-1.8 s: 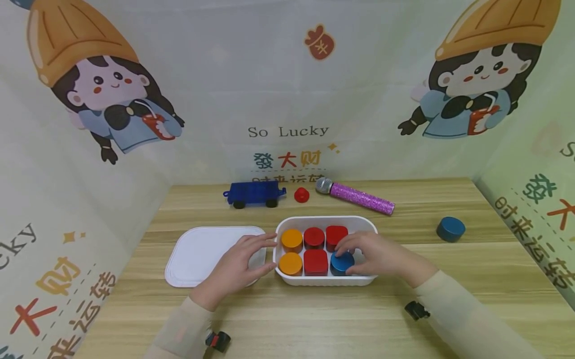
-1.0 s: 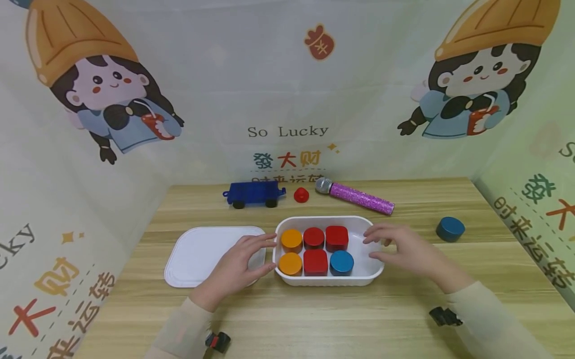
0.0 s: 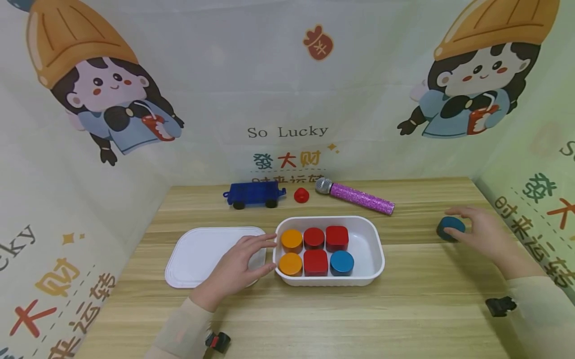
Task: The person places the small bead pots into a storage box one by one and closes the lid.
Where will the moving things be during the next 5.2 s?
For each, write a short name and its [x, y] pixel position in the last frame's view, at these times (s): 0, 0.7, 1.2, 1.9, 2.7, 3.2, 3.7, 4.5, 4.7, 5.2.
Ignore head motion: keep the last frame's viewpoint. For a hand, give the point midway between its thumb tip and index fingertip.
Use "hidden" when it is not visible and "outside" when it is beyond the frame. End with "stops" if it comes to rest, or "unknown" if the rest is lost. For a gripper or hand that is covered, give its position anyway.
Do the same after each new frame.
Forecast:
round blue bead pot: [451, 228] [451, 229] [433, 233] [394, 231] [364, 243] [361, 249] stops
right hand: [426, 219] [430, 224] [413, 230] [378, 230] [350, 242] [347, 247] [349, 246] [362, 239] stops

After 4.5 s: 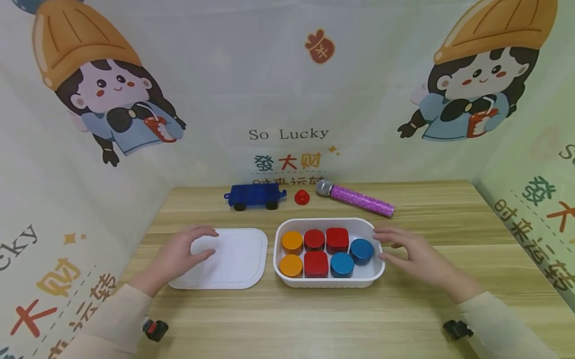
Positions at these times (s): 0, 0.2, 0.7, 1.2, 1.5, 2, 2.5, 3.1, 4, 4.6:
white storage box lid: [218, 258] [218, 258] [218, 258] [218, 258] [218, 257] [216, 258] [218, 256] [208, 236] [272, 235] [306, 241]
left hand: [215, 239] [201, 238] [183, 241] [182, 248] [181, 247] [179, 245] [181, 241] [167, 228] [221, 221] [250, 225]

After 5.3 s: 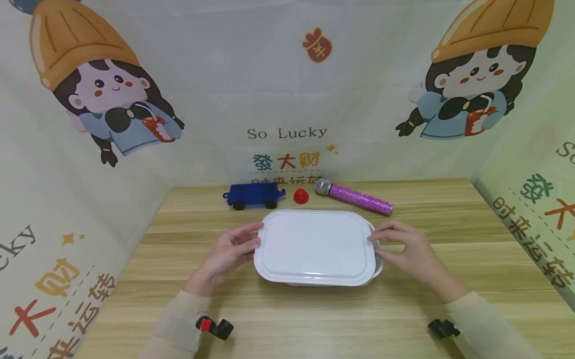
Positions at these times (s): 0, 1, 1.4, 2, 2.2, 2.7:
white storage box lid: [315, 246] [325, 226] [328, 229] [328, 244] stops
left hand: [257, 229] [260, 230] [266, 228] [271, 234] stops
right hand: [360, 241] [376, 230] [374, 222] [365, 235] stops

